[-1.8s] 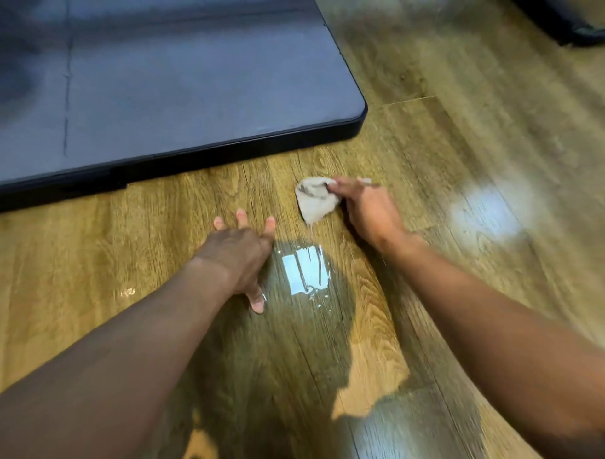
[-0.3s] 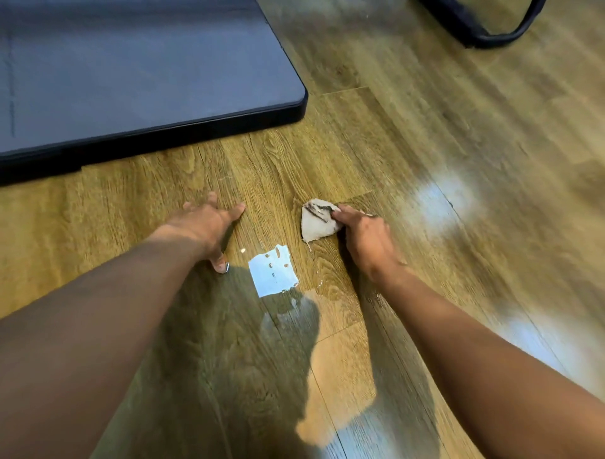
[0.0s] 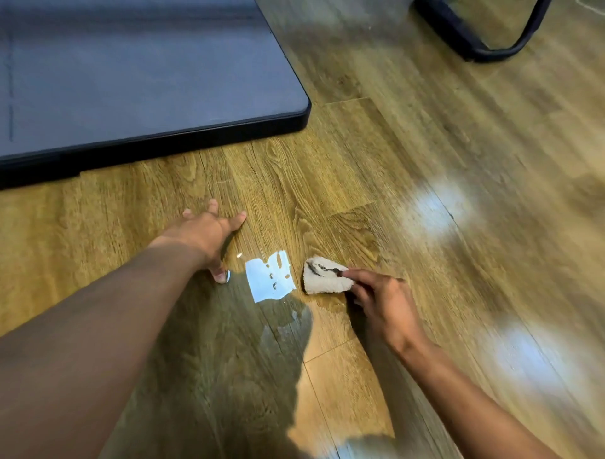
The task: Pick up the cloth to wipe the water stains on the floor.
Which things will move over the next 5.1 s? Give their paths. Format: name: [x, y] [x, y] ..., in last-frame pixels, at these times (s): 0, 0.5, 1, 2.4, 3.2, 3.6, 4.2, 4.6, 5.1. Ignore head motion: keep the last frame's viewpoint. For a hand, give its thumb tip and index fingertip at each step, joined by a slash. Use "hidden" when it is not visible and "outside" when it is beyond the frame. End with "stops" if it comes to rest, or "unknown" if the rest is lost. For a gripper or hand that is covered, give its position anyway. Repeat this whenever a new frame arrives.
small white cloth: [329, 275] [343, 213] [314, 169] [327, 267] [253, 201] [275, 239] [282, 285] [233, 222] [207, 168]
left hand: [219, 278]/[242, 206] [220, 277]/[243, 204] [218, 276]/[243, 204] [224, 279]/[203, 200] [208, 283]/[200, 203] [207, 286]/[200, 202] [147, 321]/[149, 238] [141, 324]/[130, 230] [142, 321]/[131, 228]
right hand: [352, 281]/[341, 267] [332, 233]/[335, 207] [323, 189]/[317, 173] [351, 290]/[319, 262] [280, 201]/[251, 187] [292, 257]/[268, 239] [301, 302]/[272, 278] [248, 251]/[227, 229] [230, 180]/[209, 161]

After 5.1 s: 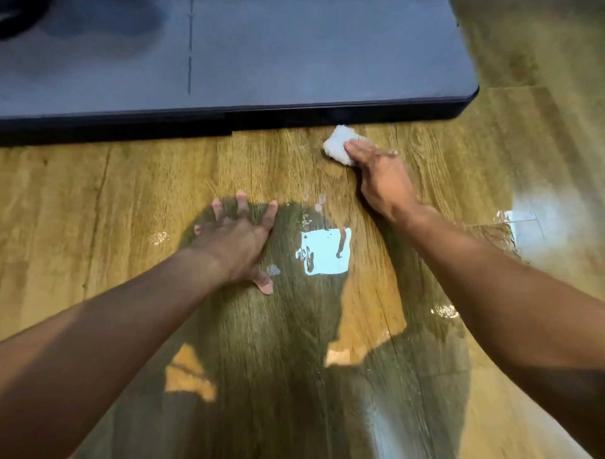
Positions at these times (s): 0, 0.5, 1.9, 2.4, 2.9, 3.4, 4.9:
small white cloth: [348, 147] [345, 177] [274, 150] [263, 142] [250, 229] [238, 267] [171, 184]
left hand: [272, 289]/[273, 197] [272, 291]/[276, 199] [218, 285]/[226, 200] [218, 285]/[224, 205] [180, 302]/[186, 226] [168, 313]/[170, 231] [137, 311]/[114, 221]
right hand: [369, 164]/[351, 140] [367, 212]/[344, 181] [300, 164]/[276, 140] [286, 154]/[262, 133] [282, 243]/[248, 217] [266, 281]/[232, 258] [202, 219]/[172, 196]

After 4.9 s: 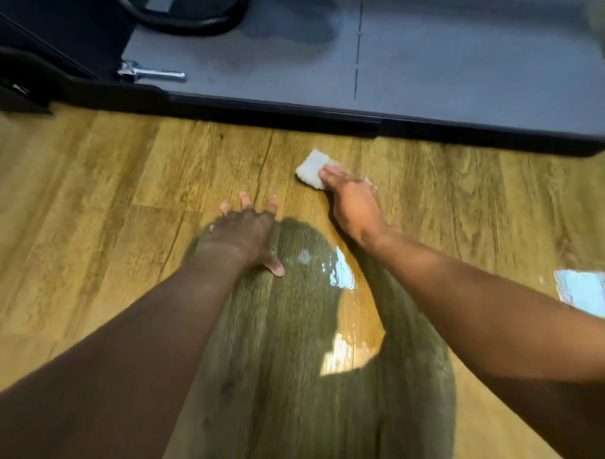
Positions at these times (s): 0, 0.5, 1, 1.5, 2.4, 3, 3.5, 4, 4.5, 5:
small white cloth: [323, 171] [329, 237] [309, 258] [309, 156] [262, 269] [256, 257] [234, 212] [218, 181] [204, 283] [188, 331]
left hand: [280, 273]/[272, 193] [247, 281]/[254, 209] [240, 280]/[248, 205] [229, 272]/[241, 192] [215, 268]/[225, 190] [194, 273]/[211, 198] [184, 257]/[187, 182] [186, 254]/[185, 181] [148, 277]/[159, 210] [145, 281]/[148, 201]
right hand: [341, 207]/[320, 182] [361, 267]/[332, 232] [333, 294]/[309, 264] [327, 171]/[313, 154] [296, 279]/[262, 255] [292, 273]/[255, 244] [264, 222]/[233, 202] [248, 187]/[220, 170] [238, 308]/[196, 284] [223, 338]/[180, 319]

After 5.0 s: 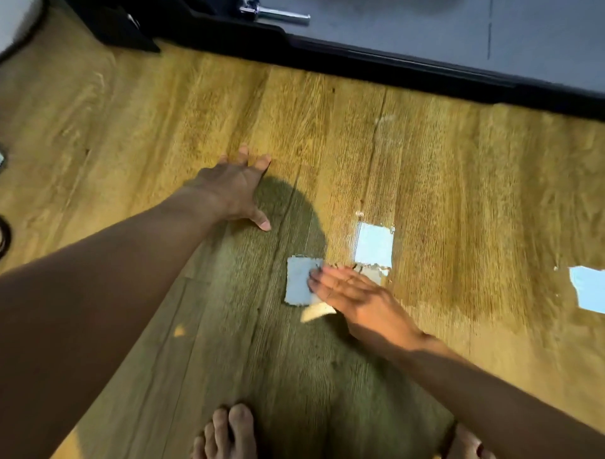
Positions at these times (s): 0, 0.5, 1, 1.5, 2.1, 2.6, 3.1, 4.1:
small white cloth: [317, 281] [308, 249] [310, 117] [274, 213] [278, 256] [257, 268] [280, 92] [251, 167]
left hand: [266, 231]/[266, 151] [256, 221]/[260, 143] [258, 223]/[254, 140] [228, 226]/[227, 152] [211, 239]/[215, 172] [202, 216]/[211, 140] [205, 212]/[210, 132] [195, 214]/[194, 141]
right hand: [349, 290]/[312, 268] [336, 262]/[302, 247] [328, 138]/[306, 115] [299, 229]/[270, 210] [316, 264]/[278, 247] [287, 270]/[253, 250] [296, 114]/[283, 91] [282, 194]/[253, 162]

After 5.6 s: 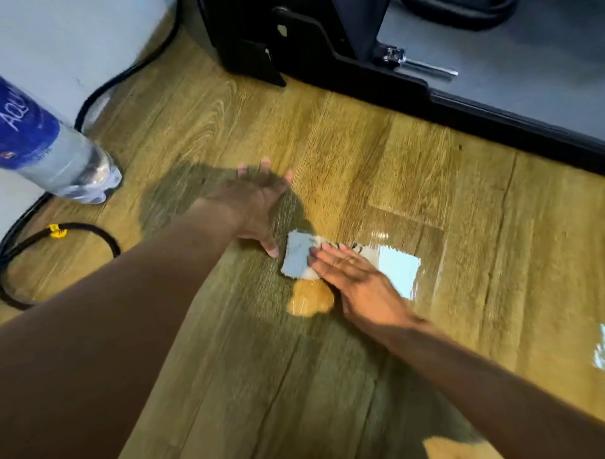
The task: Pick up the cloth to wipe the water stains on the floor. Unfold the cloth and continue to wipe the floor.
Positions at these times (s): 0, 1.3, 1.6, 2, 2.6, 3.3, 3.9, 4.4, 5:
small white cloth: [312, 256] [330, 103] [297, 141] [273, 177] [264, 111] [225, 328] [286, 290] [292, 289] [304, 249]
left hand: [278, 255]/[292, 168] [259, 259]/[262, 177] [258, 258]/[261, 175] [241, 257]/[236, 175] [221, 252]/[209, 174] [197, 233]/[202, 193] [274, 266]/[266, 242] [265, 271]/[266, 266] [271, 254]/[282, 250]
right hand: [350, 276]/[316, 245] [360, 120]/[340, 101] [339, 148]/[307, 123] [309, 179]/[274, 157] [300, 120]/[274, 98] [255, 325]/[225, 322] [310, 274]/[287, 257] [316, 274]/[318, 272] [348, 260]/[343, 252]

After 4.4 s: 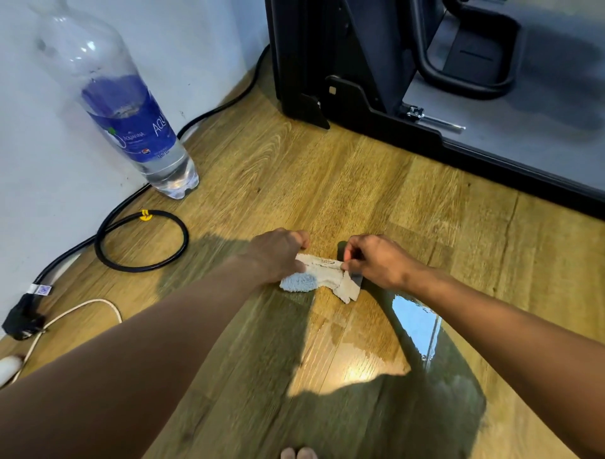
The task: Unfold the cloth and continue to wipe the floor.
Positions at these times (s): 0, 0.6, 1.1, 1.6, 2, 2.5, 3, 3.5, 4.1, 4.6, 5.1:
small white cloth: [322, 276] [336, 242] [341, 261] [352, 249] [352, 223] [353, 187] [363, 150] [392, 113] [360, 219] [365, 194] [346, 180]
left hand: [302, 260]/[303, 256] [310, 244]/[320, 240] [336, 286]/[328, 270] [343, 237]/[337, 244] [346, 184]/[349, 184] [401, 145]/[393, 110] [379, 58]/[380, 63] [366, 125]/[370, 125] [350, 205]/[343, 183] [351, 181]/[351, 171] [282, 194]/[277, 161]
right hand: [343, 265]/[345, 263] [371, 254]/[368, 247] [364, 281]/[365, 269] [369, 239]/[369, 234] [376, 204]/[376, 197] [381, 115]/[382, 123] [397, 107]/[410, 116] [415, 151]/[411, 141] [379, 207]/[377, 182] [387, 182]/[382, 172] [346, 192]/[329, 177]

